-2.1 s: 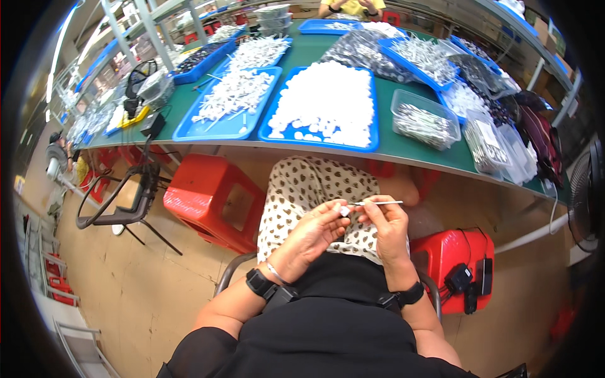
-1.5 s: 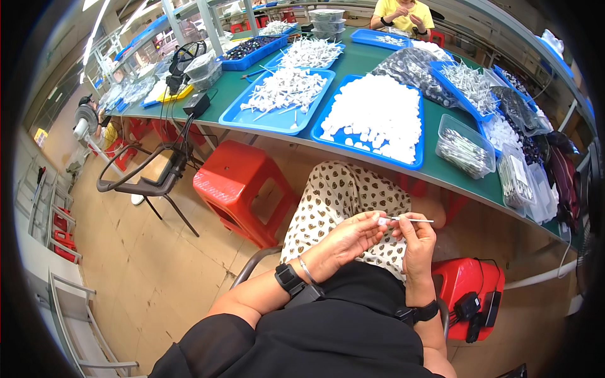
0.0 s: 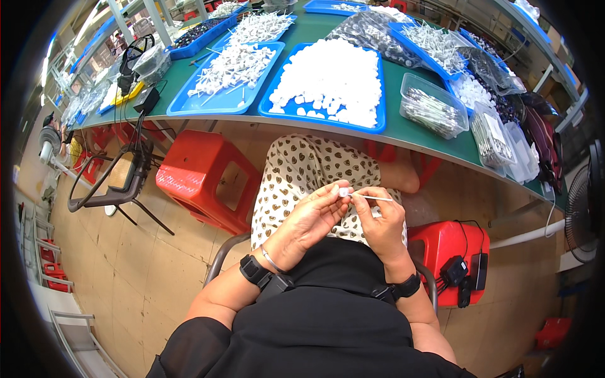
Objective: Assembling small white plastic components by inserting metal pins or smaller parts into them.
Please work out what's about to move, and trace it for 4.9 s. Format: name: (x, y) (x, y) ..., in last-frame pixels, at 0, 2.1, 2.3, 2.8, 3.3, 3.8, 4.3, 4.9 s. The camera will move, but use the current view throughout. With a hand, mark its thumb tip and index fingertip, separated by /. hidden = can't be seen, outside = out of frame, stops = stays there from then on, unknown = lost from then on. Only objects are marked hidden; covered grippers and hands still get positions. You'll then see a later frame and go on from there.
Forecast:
thin white wire with metal terminal: (372, 198) (367, 199) (364, 199) (355, 198) (351, 198) (350, 195) (345, 201) (345, 192)
left hand: (335, 189)/(345, 184) (337, 191)/(346, 186) (338, 193)/(347, 188) (331, 187)/(338, 180) (339, 191)/(348, 191) (341, 189)/(349, 189) (334, 190)/(338, 197) (332, 181)/(340, 186)
right hand: (357, 198)/(360, 194) (355, 199)/(359, 194) (354, 199)/(357, 196) (357, 202)/(362, 191) (355, 201)/(358, 204) (352, 199)/(354, 199) (349, 204)/(349, 202) (347, 199)/(347, 192)

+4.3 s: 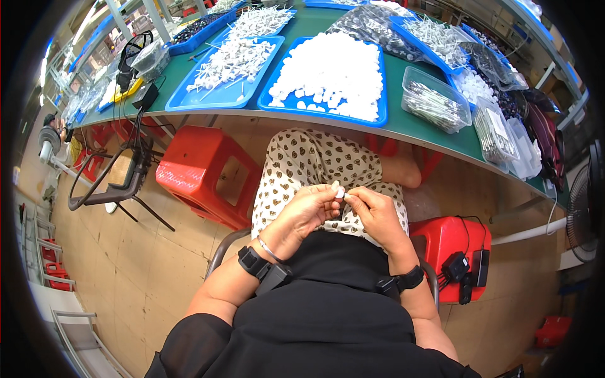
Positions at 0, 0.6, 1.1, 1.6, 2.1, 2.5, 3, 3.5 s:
thin white wire with metal terminal: (346, 196) (346, 187) (220, 45) hidden hidden hidden hidden hidden
thin white wire with metal terminal: hidden hidden hidden (430, 68) (418, 78) (366, 162) (359, 176) (381, 179)
left hand: (335, 184)/(339, 191) (333, 175)/(341, 181) (254, 52)/(250, 44) (341, 98)/(337, 92) (317, 68)/(317, 75) (350, 168)/(353, 165) (355, 176)/(357, 172) (356, 176)/(365, 172)
right hand: (350, 198)/(350, 197) (348, 194)/(349, 187) (430, 81)/(433, 79) (432, 77)/(434, 74) (423, 90)/(423, 89) (372, 169)/(371, 164) (364, 186)/(367, 178) (373, 184)/(372, 173)

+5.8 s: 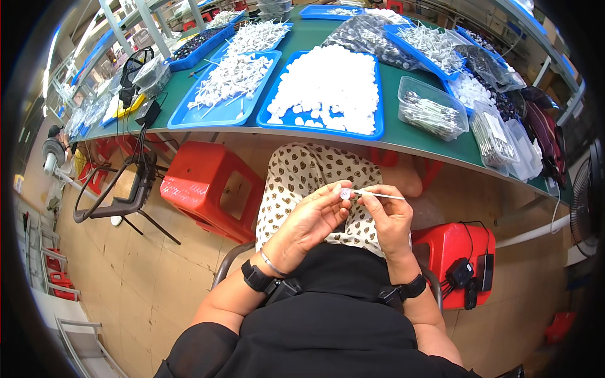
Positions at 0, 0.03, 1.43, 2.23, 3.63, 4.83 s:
thin white wire with metal terminal: (380, 195) (380, 195) (377, 198) (371, 201) (355, 200) (346, 194)
left hand: (335, 188)/(347, 183) (336, 188)/(347, 184) (339, 191)/(349, 186) (338, 192)/(348, 187) (345, 197)/(352, 197) (332, 183)/(338, 186)
right hand: (367, 198)/(367, 191) (367, 198)/(368, 191) (363, 200)/(362, 195) (357, 203)/(362, 197) (358, 203)/(362, 208) (348, 197)/(349, 191)

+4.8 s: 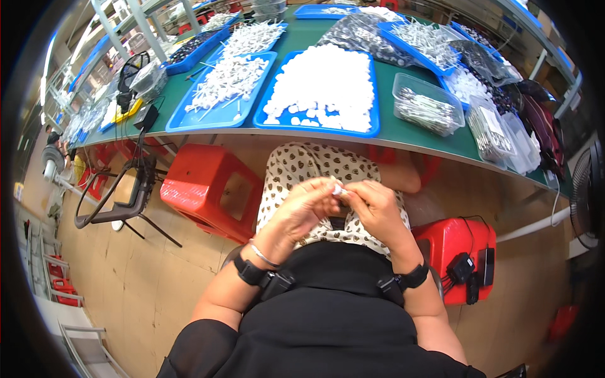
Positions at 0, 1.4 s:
left hand: (330, 182)/(336, 184) (324, 105)/(326, 99)
right hand: (346, 195)/(348, 189) (438, 71)/(438, 65)

